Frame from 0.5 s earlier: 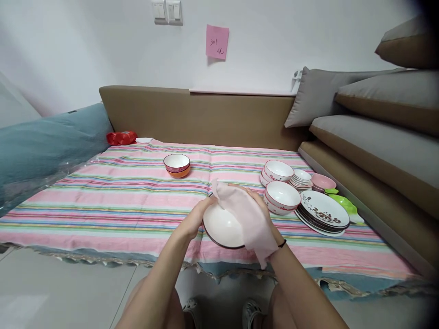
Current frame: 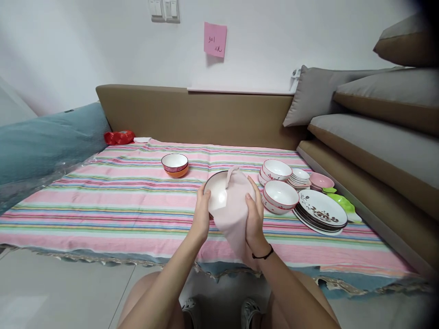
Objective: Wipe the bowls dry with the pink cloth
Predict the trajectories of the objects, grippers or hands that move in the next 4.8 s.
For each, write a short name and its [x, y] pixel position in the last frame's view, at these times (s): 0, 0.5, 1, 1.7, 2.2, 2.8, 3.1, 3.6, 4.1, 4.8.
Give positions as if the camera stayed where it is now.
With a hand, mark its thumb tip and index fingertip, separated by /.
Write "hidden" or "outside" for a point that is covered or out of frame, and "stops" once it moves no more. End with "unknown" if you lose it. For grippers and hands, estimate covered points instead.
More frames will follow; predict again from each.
pink cloth: [235, 212] [246, 207] [244, 205] [234, 206] [241, 204] [237, 204] [235, 211] [235, 202] [244, 201] [246, 197]
orange bowl with white inside: [225, 196] [229, 212] [236, 191] [221, 198] [230, 217] [225, 202] [225, 195] [227, 208] [229, 196] [236, 209]
left hand: [209, 189]/[210, 185] [215, 192]/[223, 194] [219, 189]/[219, 179] [206, 187]/[212, 190] [222, 196]/[228, 200] [212, 188]/[218, 193] [214, 187]/[216, 183] [231, 212]/[228, 196] [225, 207]/[223, 191] [229, 219]/[235, 199]
right hand: [247, 193]/[249, 177] [249, 187]/[232, 181] [244, 193]/[244, 185] [231, 198]/[232, 196] [234, 200]/[238, 202] [234, 196]/[233, 200] [230, 204]/[229, 200] [249, 205]/[235, 190] [240, 191]/[239, 192] [251, 193]/[246, 189]

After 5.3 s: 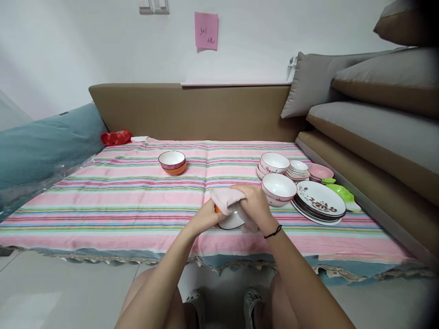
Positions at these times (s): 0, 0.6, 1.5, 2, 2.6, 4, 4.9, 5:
pink cloth: [228, 198] [241, 192] [238, 192] [233, 190] [242, 195] [229, 196] [234, 192] [239, 191]
orange bowl with white inside: [230, 210] [225, 189] [223, 187] [227, 198] [227, 188] [231, 212] [222, 188] [226, 187]
left hand: [228, 215]/[230, 203] [223, 198]/[222, 189] [223, 195]/[224, 192] [215, 201]/[219, 195] [225, 193]/[224, 192] [219, 212]/[222, 216] [216, 198]/[219, 197] [222, 196]/[222, 202]
right hand: [241, 195]/[229, 191] [243, 187]/[239, 184] [234, 189]/[233, 186] [246, 194]/[237, 182] [241, 187]/[240, 189] [242, 193]/[233, 188] [230, 193]/[230, 191] [236, 187]/[236, 188]

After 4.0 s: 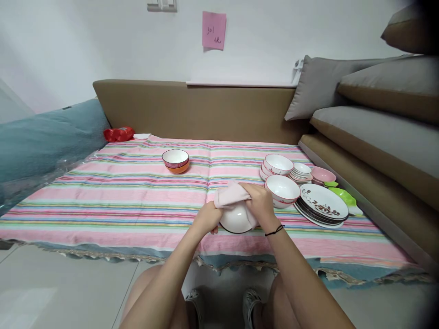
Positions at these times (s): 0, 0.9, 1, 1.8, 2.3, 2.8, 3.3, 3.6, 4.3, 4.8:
pink cloth: [233, 196] [238, 192] [243, 191] [232, 183] [238, 189] [238, 193] [235, 191] [229, 195] [229, 200] [227, 209]
orange bowl with white inside: [235, 212] [226, 188] [231, 187] [225, 195] [224, 197] [228, 199] [225, 196] [218, 193] [222, 198] [224, 202]
left hand: [223, 211]/[226, 216] [221, 198]/[223, 196] [227, 195]/[226, 201] [217, 185]/[218, 183] [220, 187]/[220, 188] [224, 188]/[226, 184] [219, 186]/[222, 186] [212, 184]/[214, 186] [213, 188]/[215, 190] [217, 190]/[219, 191]
right hand: [246, 193]/[237, 187] [234, 192]/[234, 191] [240, 187]/[240, 188] [238, 195]/[230, 175] [222, 202]/[219, 198] [230, 199]/[223, 196] [220, 205]/[217, 193] [212, 218]/[210, 216] [206, 223]/[205, 212] [221, 208]/[214, 195]

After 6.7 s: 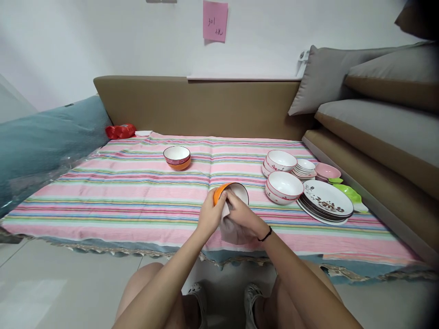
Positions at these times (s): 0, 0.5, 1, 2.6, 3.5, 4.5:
pink cloth: [233, 226] [218, 201] [223, 201] [250, 199] [242, 207] [252, 199]
orange bowl with white inside: [230, 200] [218, 190] [218, 197] [233, 192] [232, 176] [225, 189]
left hand: [225, 191]/[224, 189] [206, 179]/[210, 183] [214, 181]/[215, 192] [233, 190]/[232, 185] [238, 197]/[243, 196] [221, 197]/[223, 196]
right hand: [222, 206]/[212, 195] [210, 218]/[206, 208] [226, 215]/[220, 214] [244, 181]/[236, 178] [250, 179]/[239, 184] [247, 184]/[249, 189]

